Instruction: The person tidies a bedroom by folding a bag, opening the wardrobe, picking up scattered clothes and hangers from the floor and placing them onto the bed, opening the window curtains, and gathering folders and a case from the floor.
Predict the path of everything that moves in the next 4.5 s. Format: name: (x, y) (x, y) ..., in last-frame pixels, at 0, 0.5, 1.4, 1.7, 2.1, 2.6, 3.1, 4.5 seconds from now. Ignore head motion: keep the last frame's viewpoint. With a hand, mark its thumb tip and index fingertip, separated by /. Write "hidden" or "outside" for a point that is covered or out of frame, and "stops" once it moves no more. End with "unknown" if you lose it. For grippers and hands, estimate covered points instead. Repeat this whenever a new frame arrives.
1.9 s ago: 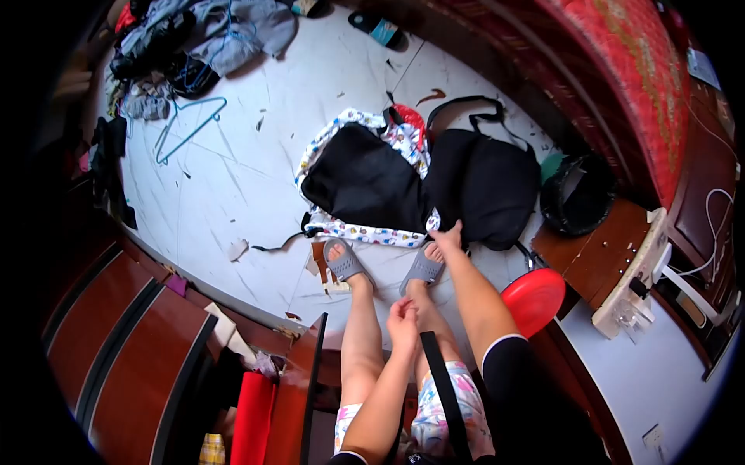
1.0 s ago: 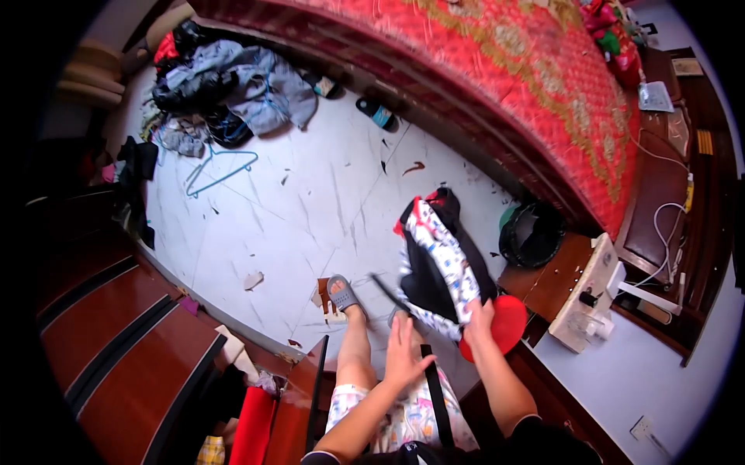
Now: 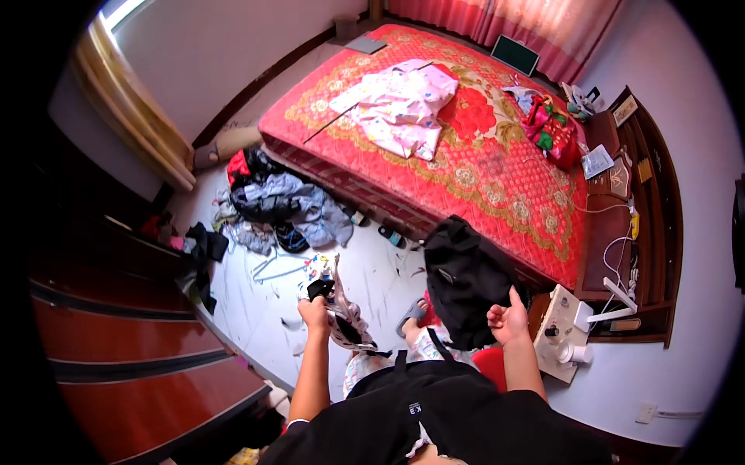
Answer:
black backpack: (468, 279) (534, 194) (454, 105) (462, 99) (481, 83) (489, 101) (476, 104) (475, 104)
white patterned backpack: (335, 305) (393, 134) (398, 128) stops
left hand: (319, 294)/(319, 291) (430, 75)/(423, 72) (439, 102)/(438, 103) (452, 87)/(454, 89) (484, 80)/(471, 78) (479, 115)/(476, 113) (474, 112)/(471, 111) (459, 117)/(456, 119)
right hand: (515, 283)/(496, 306) (555, 200)/(551, 211) (496, 88)/(483, 93) (459, 106)/(463, 110) (480, 97)/(478, 95) (492, 85)/(482, 87) (520, 124)/(523, 122) (470, 113)/(473, 111)

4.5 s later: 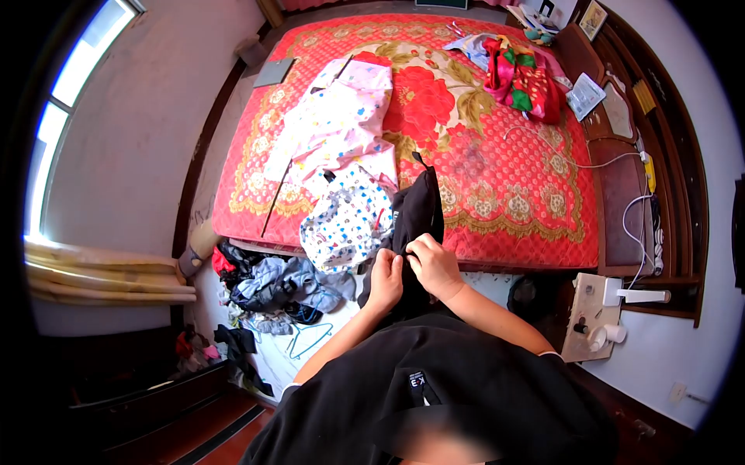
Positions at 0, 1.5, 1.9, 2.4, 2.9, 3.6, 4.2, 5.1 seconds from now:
black backpack: (413, 227) (424, 237) (430, 199) (447, 212) (448, 231) (455, 224) (436, 238) (410, 262)
left hand: (399, 254)/(396, 258) (416, 250)/(410, 243) (408, 242)/(404, 232) (434, 258)/(430, 258) (434, 221)/(436, 217) (455, 235)/(454, 221) (446, 254)/(431, 221) (384, 218)/(389, 217)
right hand: (409, 254)/(413, 249) (429, 189)/(435, 188) (417, 243)/(415, 236) (445, 243)/(447, 236) (456, 219)/(457, 211) (460, 230)/(465, 231) (479, 217)/(481, 220) (444, 307)/(441, 301)

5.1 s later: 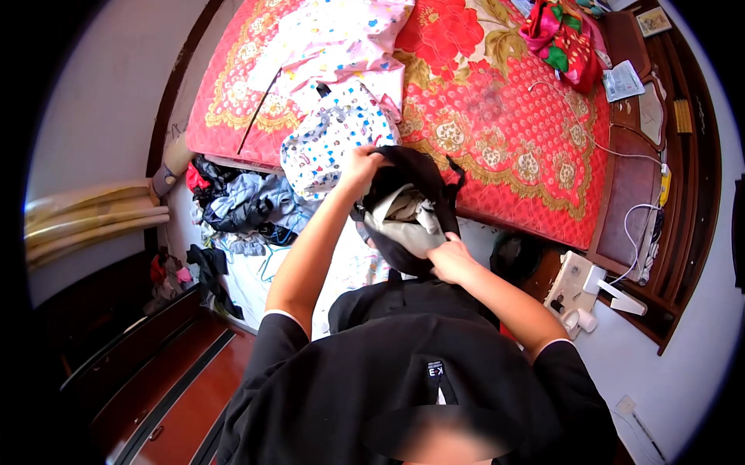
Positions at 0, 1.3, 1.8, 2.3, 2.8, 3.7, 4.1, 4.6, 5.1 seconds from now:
black backpack: (407, 209) (422, 184) (421, 176) (404, 194) (322, 305) (305, 417) (292, 417) (237, 407) (252, 412)
left hand: (383, 151)/(390, 151) (372, 142)/(373, 159) (438, 232)/(440, 216) (410, 253)/(413, 245) (262, 358)/(273, 358) (300, 415)/(295, 415) (307, 440)/(306, 442) (237, 421)/(240, 426) (257, 424)/(256, 428)
right hand: (438, 267)/(435, 258) (478, 221)/(474, 220) (456, 200)/(450, 198) (439, 195)/(427, 169) (379, 284)/(372, 277) (314, 395)/(309, 393) (279, 398)/(270, 395) (262, 409)/(244, 396) (248, 416)/(246, 412)

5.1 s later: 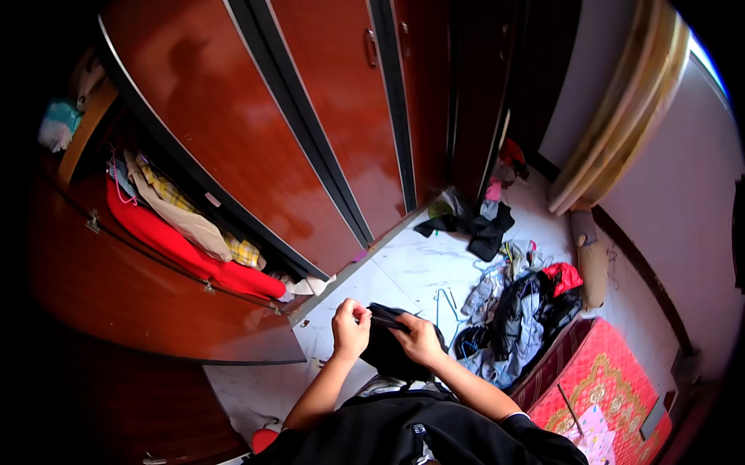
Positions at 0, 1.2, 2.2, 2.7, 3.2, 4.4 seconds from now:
black backpack: (396, 343) (416, 178) (458, 163) (433, 202) (409, 265) (281, 339)
red-brown wardrobe door with handle: (343, 116) (343, 116) (288, 48) (279, 120) (336, 100) (336, 100)
glossy red-brown wardrobe door: (227, 139) (227, 139) (227, 139) (227, 139) (227, 139) (262, 118)
left hand: (365, 309)/(361, 309) (351, 88)/(346, 79) (358, 83)/(367, 92) (316, 136)/(319, 132) (383, 268)/(367, 238) (266, 354)/(265, 354)
right hand: (393, 328)/(397, 322) (424, 167)/(428, 171) (468, 156)/(471, 160) (442, 189)/(444, 192) (425, 270)/(427, 266) (262, 245)/(256, 237)

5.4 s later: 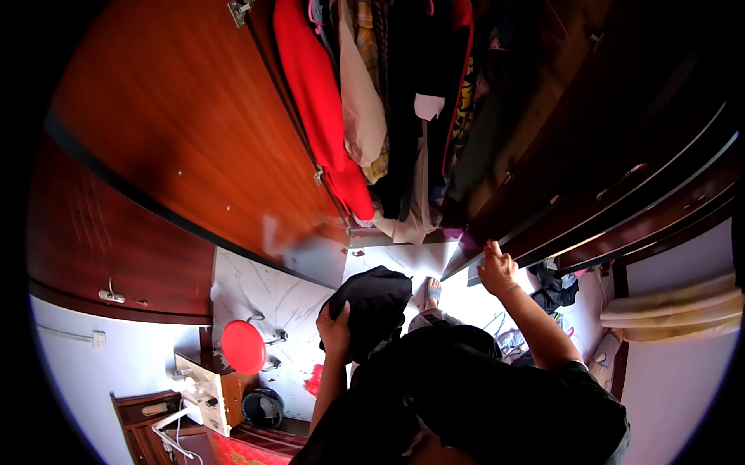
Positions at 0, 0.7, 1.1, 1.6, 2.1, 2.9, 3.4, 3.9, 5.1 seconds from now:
black backpack: (370, 308) (399, 279) (432, 251) (468, 225) (477, 212) (472, 133) stops
glossy red-brown wardrobe door: (582, 145) (611, 164) (604, 164) (622, 166) stops
olive green garment: (477, 145) (477, 145) (477, 145) (477, 145) (459, 66) (449, 25) (495, 62) stops
left hand: (346, 301)/(345, 295) (397, 256)/(396, 250) (454, 214)/(453, 210) (523, 186)/(521, 178) (458, 84)/(443, 69) (441, 94)/(436, 73) (517, 183)/(531, 160) (527, 347)/(546, 343) (521, 464)/(523, 462)
right hand: (481, 267)/(489, 244) (565, 235)/(577, 236) (591, 226)/(596, 237) (509, 206)/(517, 203) (503, 185)/(513, 184) (489, 139)/(494, 139) (507, 260)/(509, 259) (490, 385)/(491, 383) outside/(457, 458)

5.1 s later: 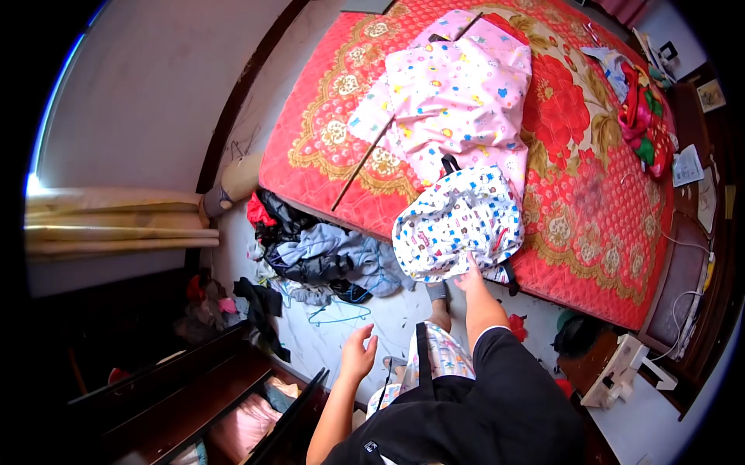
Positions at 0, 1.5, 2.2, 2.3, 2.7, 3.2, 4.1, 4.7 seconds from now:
white patterned backpack: (458, 224) (377, 440) (364, 433) (350, 445) outside (343, 455) stops
glossy red-brown wardrobe door: (305, 432) (305, 432) (305, 432) (305, 432) (305, 432) (305, 432) (241, 449) outside
left hand: (374, 334)/(370, 322) outside outside outside outside outside outside outside/(295, 462)
right hand: (470, 246)/(466, 260) outside outside outside outside outside outside outside

